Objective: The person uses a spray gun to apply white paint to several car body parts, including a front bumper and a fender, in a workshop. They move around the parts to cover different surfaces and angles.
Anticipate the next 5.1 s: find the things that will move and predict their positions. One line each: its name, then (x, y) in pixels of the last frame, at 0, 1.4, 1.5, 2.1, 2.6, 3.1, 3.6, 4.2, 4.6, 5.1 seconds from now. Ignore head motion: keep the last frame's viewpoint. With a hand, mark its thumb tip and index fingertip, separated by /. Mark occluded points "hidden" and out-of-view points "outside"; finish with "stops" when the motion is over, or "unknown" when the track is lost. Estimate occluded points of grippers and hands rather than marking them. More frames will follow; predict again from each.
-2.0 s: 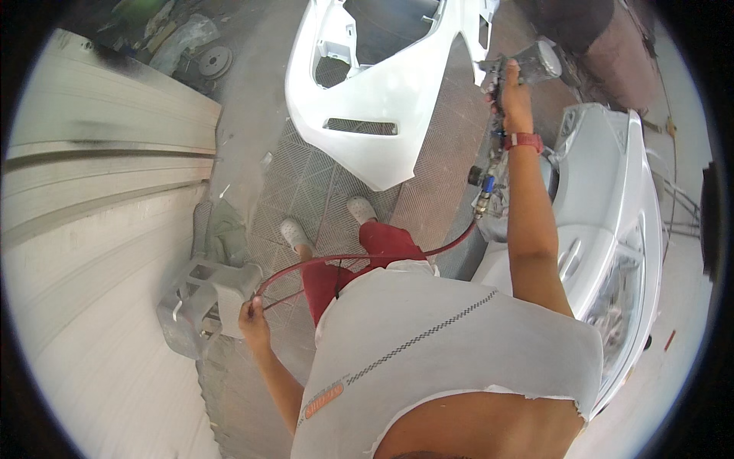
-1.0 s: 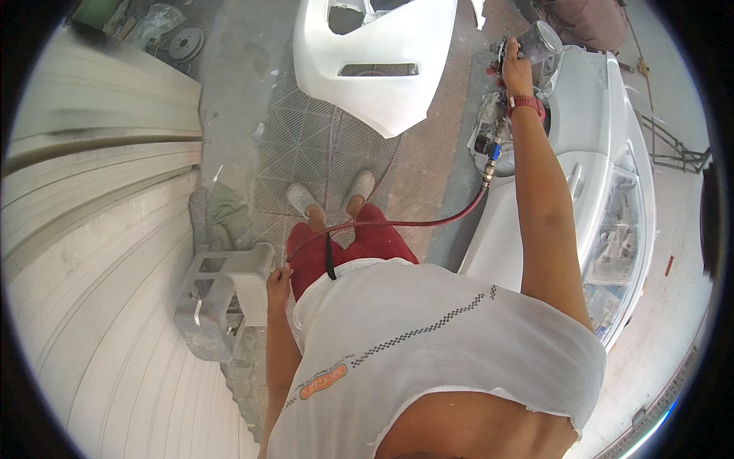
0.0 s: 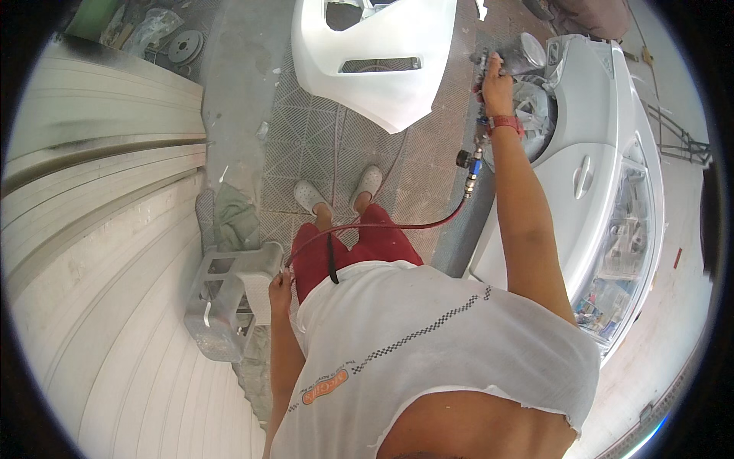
metal paint spray gun: (505, 60) (443, 88) (417, 79) (498, 95) (338, 83) (480, 119) (392, 113) (431, 124) (459, 136) (340, 121)
red air hose: (376, 226) (324, 222) (329, 231) (373, 244) (315, 252) (369, 244) (337, 251) (350, 246) (349, 241) (320, 244)
left hand: (286, 270)/(292, 277) (265, 271)/(273, 279) (262, 275)/(271, 282) (289, 277)/(293, 283) (280, 313)/(290, 317) (302, 295)/(306, 302) (292, 313)/(300, 320) (294, 306)/(298, 314) (293, 302)/(298, 309) (287, 310)/(295, 318)
right hand: (489, 52)/(476, 79) (420, 90)/(428, 94) (403, 83)/(402, 95) (479, 87)/(470, 112) (323, 93)/(328, 96) (466, 117)/(454, 132) (375, 121)/(381, 118) (418, 129)/(412, 141) (444, 135)/(438, 148) (327, 132)/(335, 122)

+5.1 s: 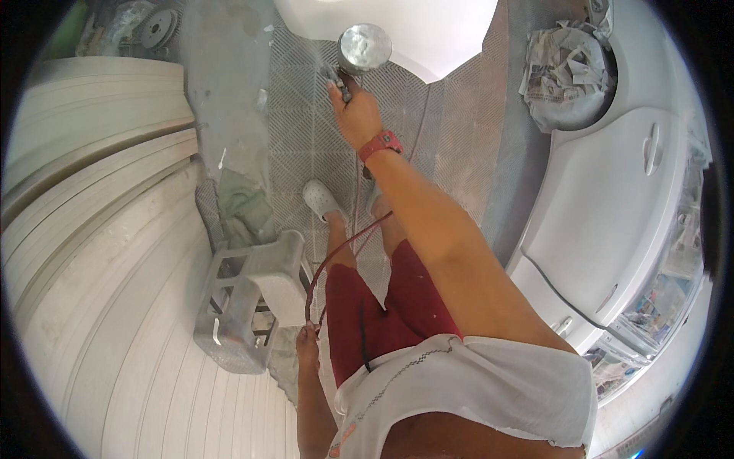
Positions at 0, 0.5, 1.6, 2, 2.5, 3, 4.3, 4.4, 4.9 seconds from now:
metal paint spray gun: (352, 67) (528, 101) (519, 103) (443, 117) (447, 136) (519, 119) (308, 75) (304, 76) outside
red air hose: (342, 246) (389, 239) (402, 230) (395, 248) (416, 242) (434, 183) (241, 250) (217, 263) (200, 260)
left hand: (308, 322)/(319, 330) (327, 310)/(330, 316) (344, 302)/(338, 304) (348, 299)/(343, 302) (378, 286)/(367, 281) (382, 271)/(372, 266) (309, 322)/(318, 321) (305, 326)/(314, 324) (289, 319)/(298, 315)
right hand: (333, 85)/(345, 70) (510, 100)/(499, 116) (496, 107)/(501, 107) (430, 132)/(436, 119) (435, 151)/(442, 143) (497, 120)/(504, 110) (279, 74)/(291, 69) (282, 65)/(293, 66) outside

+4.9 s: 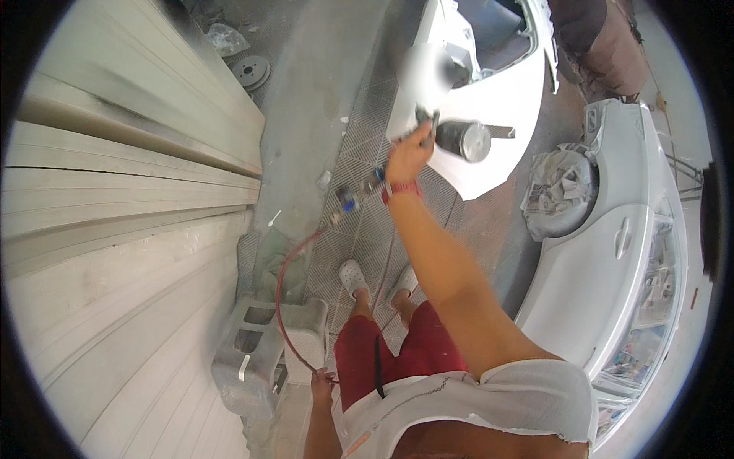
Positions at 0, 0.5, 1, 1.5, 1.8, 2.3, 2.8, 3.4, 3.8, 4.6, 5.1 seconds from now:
metal paint spray gun: (442, 133) (377, 94) outside (457, 92) (603, 147) (562, 337) (599, 324) (647, 277) (670, 217) (667, 118) (653, 85)
red air hose: (279, 293) (407, 301) (452, 248) (440, 300) (386, 252) (390, 251) (463, 251) (515, 253) (539, 237) (569, 176) (566, 122)
left hand: (318, 370)/(326, 369) (341, 352)/(340, 352) (381, 322)/(376, 320) (360, 339)/(357, 337) (320, 335)/(324, 335) (323, 314)/(326, 319) (397, 304)/(395, 313) (438, 299)/(430, 307) (467, 269)/(453, 273) (518, 239)/(504, 245) (526, 179)/(515, 184)
right hand: (424, 123)/(419, 126) (367, 118)/(382, 120) (424, 14)/(439, 14) (455, 119)/(458, 111) (590, 145)/(575, 138) (574, 322)/(561, 316) (606, 315)/(596, 309) (651, 274)/(642, 264) (673, 214)/(663, 204) (670, 115)/(659, 108) (654, 81)/(644, 78)

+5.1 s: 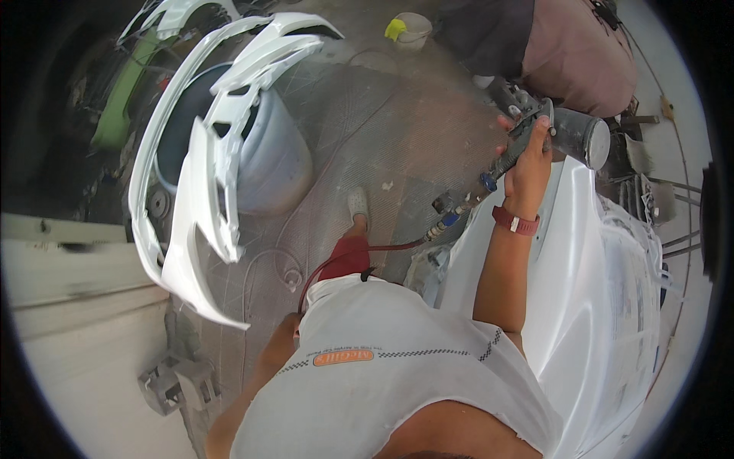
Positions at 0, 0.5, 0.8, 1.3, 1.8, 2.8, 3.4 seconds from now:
metal paint spray gun: (553, 126) (539, 53) (535, 42) (490, 11) (454, 30) (438, 64) (440, 59)
red air hose: (356, 250) (373, 145) (395, 121) (460, 80) (455, 68) (403, 83) (391, 86)
left hand: (307, 316)/(301, 317) (322, 214)/(321, 222) (334, 163)/(328, 169) (411, 87)/(405, 88) (437, 65)/(431, 62) (411, 71)/(406, 66) (429, 126)/(423, 131)
right hand: (545, 116)/(526, 113) (534, 42)/(527, 50) (524, 37)/(519, 44) (484, 15)/(485, 16) (455, 36)/(451, 34) (435, 65)/(436, 64) (439, 62)/(445, 59)

